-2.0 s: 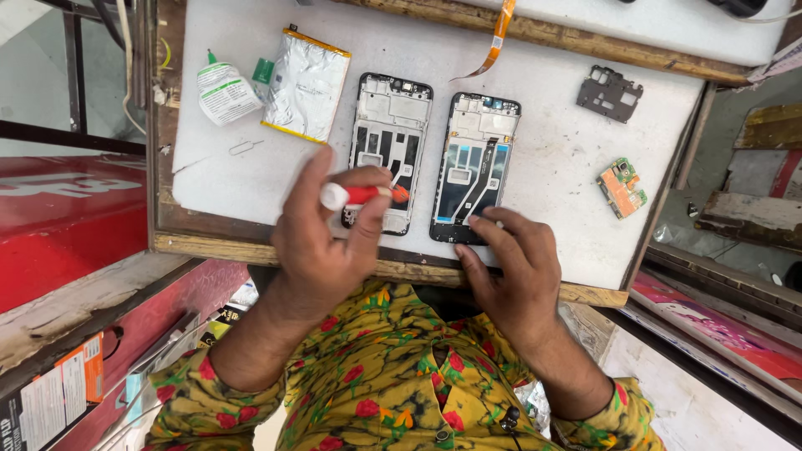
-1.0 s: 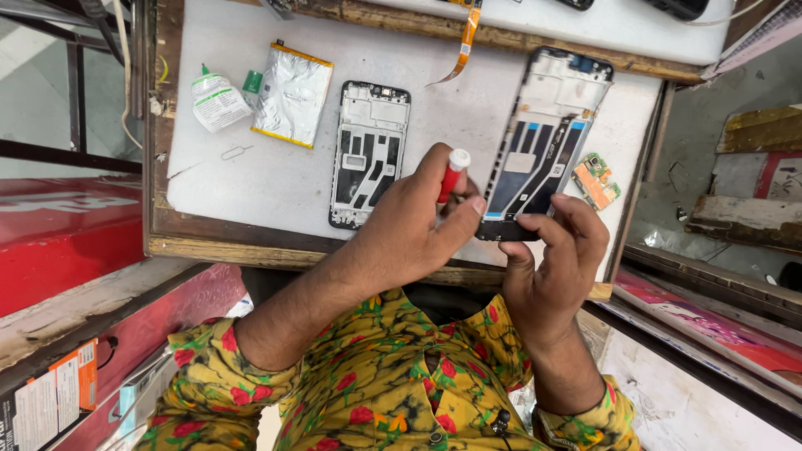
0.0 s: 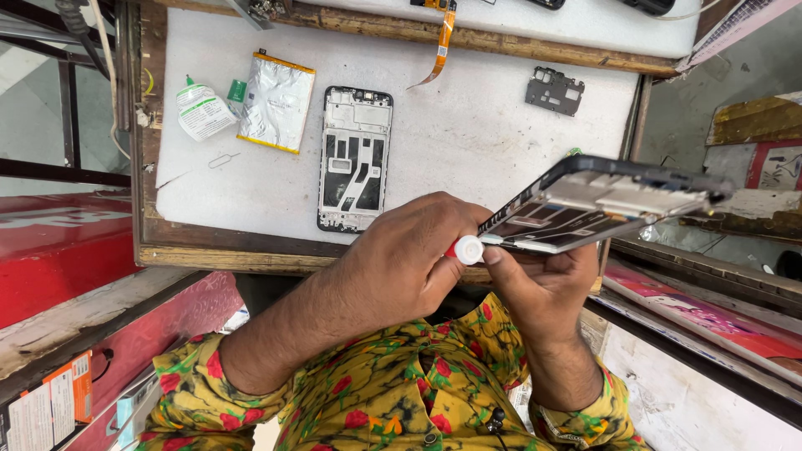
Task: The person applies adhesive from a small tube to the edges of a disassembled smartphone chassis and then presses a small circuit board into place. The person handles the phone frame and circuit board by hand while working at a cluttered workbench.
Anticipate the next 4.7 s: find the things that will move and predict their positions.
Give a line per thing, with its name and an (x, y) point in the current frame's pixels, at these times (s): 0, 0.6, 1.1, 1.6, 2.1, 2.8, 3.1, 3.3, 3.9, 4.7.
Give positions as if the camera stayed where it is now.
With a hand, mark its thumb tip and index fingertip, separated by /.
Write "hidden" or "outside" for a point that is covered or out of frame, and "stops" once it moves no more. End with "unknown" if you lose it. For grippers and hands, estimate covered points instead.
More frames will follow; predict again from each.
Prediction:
red screwdriver with white cap: (462, 251) (463, 241) (442, 216) (439, 231) (429, 186) (334, 180) (334, 184) (354, 201) (369, 205) hidden
phone chassis with blue tabs and black flex cable: (589, 207) (571, 178) (559, 155) (562, 215) (528, 147) (472, 166) (469, 163) (461, 158) (446, 164) (460, 157)
left hand: (470, 255)/(482, 225) (468, 256)/(470, 225) (474, 254)/(453, 213) (478, 262)/(466, 224) (470, 220)/(449, 190) (344, 180)/(352, 184) (351, 186)/(357, 184) (375, 202)/(376, 196) (410, 218)/(366, 162) (445, 225)/(427, 194)
right hand: (494, 249)/(535, 214) (493, 249)/(529, 207) (500, 250)/(530, 201) (492, 263)/(529, 233) (509, 234)/(514, 186) (529, 221)/(496, 205) (500, 226)/(476, 199) (475, 226)/(502, 170) (445, 243)/(458, 201) (443, 238)/(446, 219)

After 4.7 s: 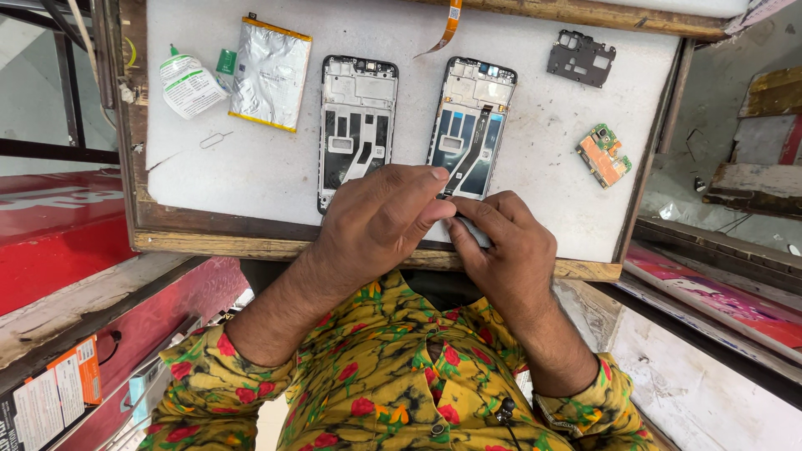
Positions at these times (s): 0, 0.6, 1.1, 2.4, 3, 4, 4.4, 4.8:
left hand: (454, 209)/(435, 176) (438, 218)/(492, 190) (438, 203)/(447, 162) (434, 197)/(441, 147) (435, 194)/(443, 145) (430, 190)/(429, 136) (434, 200)/(438, 152) (434, 206)/(449, 166)

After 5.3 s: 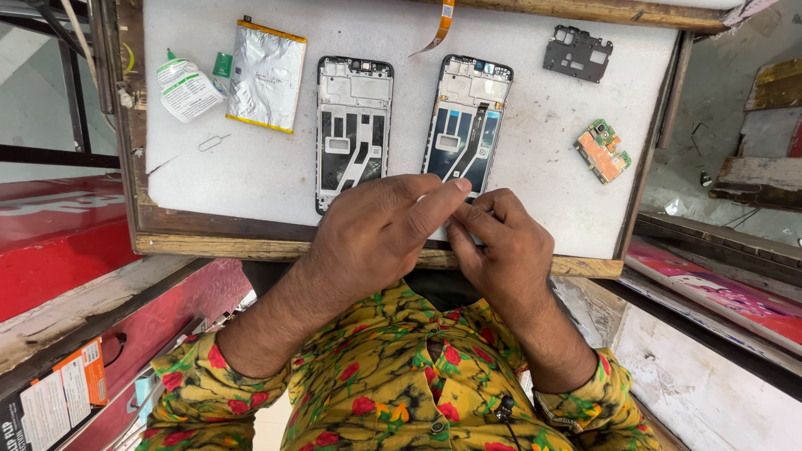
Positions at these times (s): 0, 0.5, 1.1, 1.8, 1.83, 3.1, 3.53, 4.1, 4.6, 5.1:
left hand: (432, 207)/(457, 183) (431, 206)/(451, 180) (443, 222)/(464, 198) (441, 214)/(479, 196) (436, 218)/(480, 198) (423, 212)/(474, 193) (439, 202)/(477, 176) (428, 217)/(475, 187) (434, 216)/(466, 185) (431, 223)/(468, 196)

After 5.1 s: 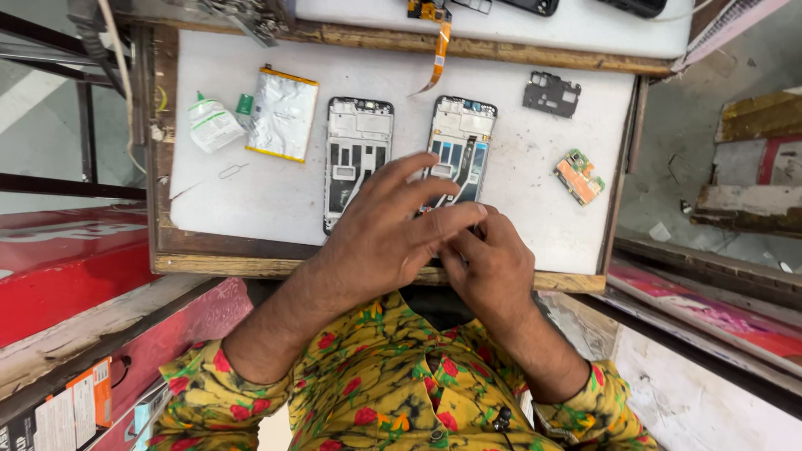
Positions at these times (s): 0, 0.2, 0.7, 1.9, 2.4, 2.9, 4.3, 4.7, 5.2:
red screwdriver with white cap: hidden (423, 215) hidden (428, 250) (440, 254) (428, 253) hidden hidden hidden
left hand: (432, 240)/(464, 214) (429, 232)/(470, 217) (420, 223)/(456, 199) (443, 264)/(429, 229) (455, 267)/(443, 232) (461, 265)/(453, 240) (439, 258)/(496, 234) (433, 236)/(478, 213) (438, 244)/(479, 228)
right hand: (444, 244)/(446, 227) (446, 242)/(447, 225) (517, 178)/(517, 161) (453, 256)/(470, 249) (457, 255)/(473, 250) (452, 255)/(472, 238) (537, 207)/(544, 188) (529, 196)/(537, 189) (490, 227)/(497, 225)

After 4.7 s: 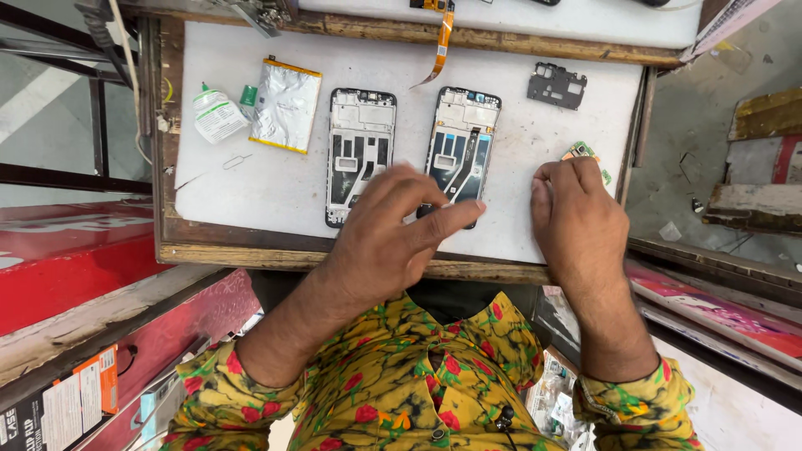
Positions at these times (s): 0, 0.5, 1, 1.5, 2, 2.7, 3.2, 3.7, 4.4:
red screwdriver with white cap: hidden hidden hidden hidden (443, 234) (454, 242) (431, 217) (454, 221) hidden
left hand: (440, 226)/(485, 201) (445, 234)/(486, 217) (446, 240)/(492, 223) (452, 233)/(463, 192) (459, 245)/(447, 204) (463, 246)/(458, 215) (448, 225)/(430, 190) (460, 232)/(455, 197) (496, 224)/(502, 183)
right hand: (538, 187)/(545, 180) (497, 218)/(504, 216) (468, 235)/(482, 228) (466, 241)/(473, 234) (463, 244)/(476, 236) (463, 243)/(475, 234) (472, 237)/(487, 214) (580, 234)/(552, 243) (590, 225)/(574, 227)

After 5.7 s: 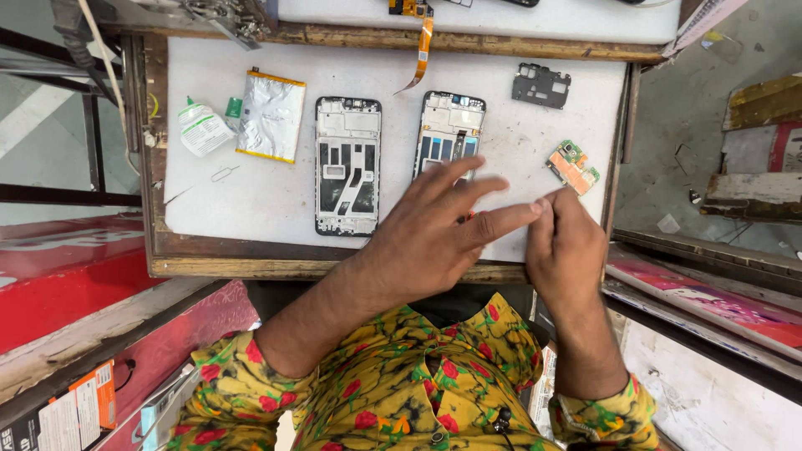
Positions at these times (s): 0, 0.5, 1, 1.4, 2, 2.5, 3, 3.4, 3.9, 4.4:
red screwdriver with white cap: hidden hidden hidden hidden (470, 218) (479, 222) (490, 227) (498, 238) (473, 226) (450, 216)
left hand: (471, 234)/(522, 211) (482, 233)/(514, 195) (483, 232)/(519, 200) (485, 238)/(533, 211) (484, 232)/(530, 216) (479, 232)/(523, 197) (496, 236)/(503, 196) (504, 251)/(530, 234) (476, 238)/(480, 202) (465, 231)/(458, 185)
right hand: (540, 199)/(544, 208) (509, 223)/(520, 219) (501, 227)/(511, 221) (495, 233)/(509, 227) (495, 232)/(503, 226) (493, 234)/(504, 223) (492, 234)/(503, 221) (502, 233)/(505, 220) (529, 219)/(521, 228) (527, 219)/(523, 227)

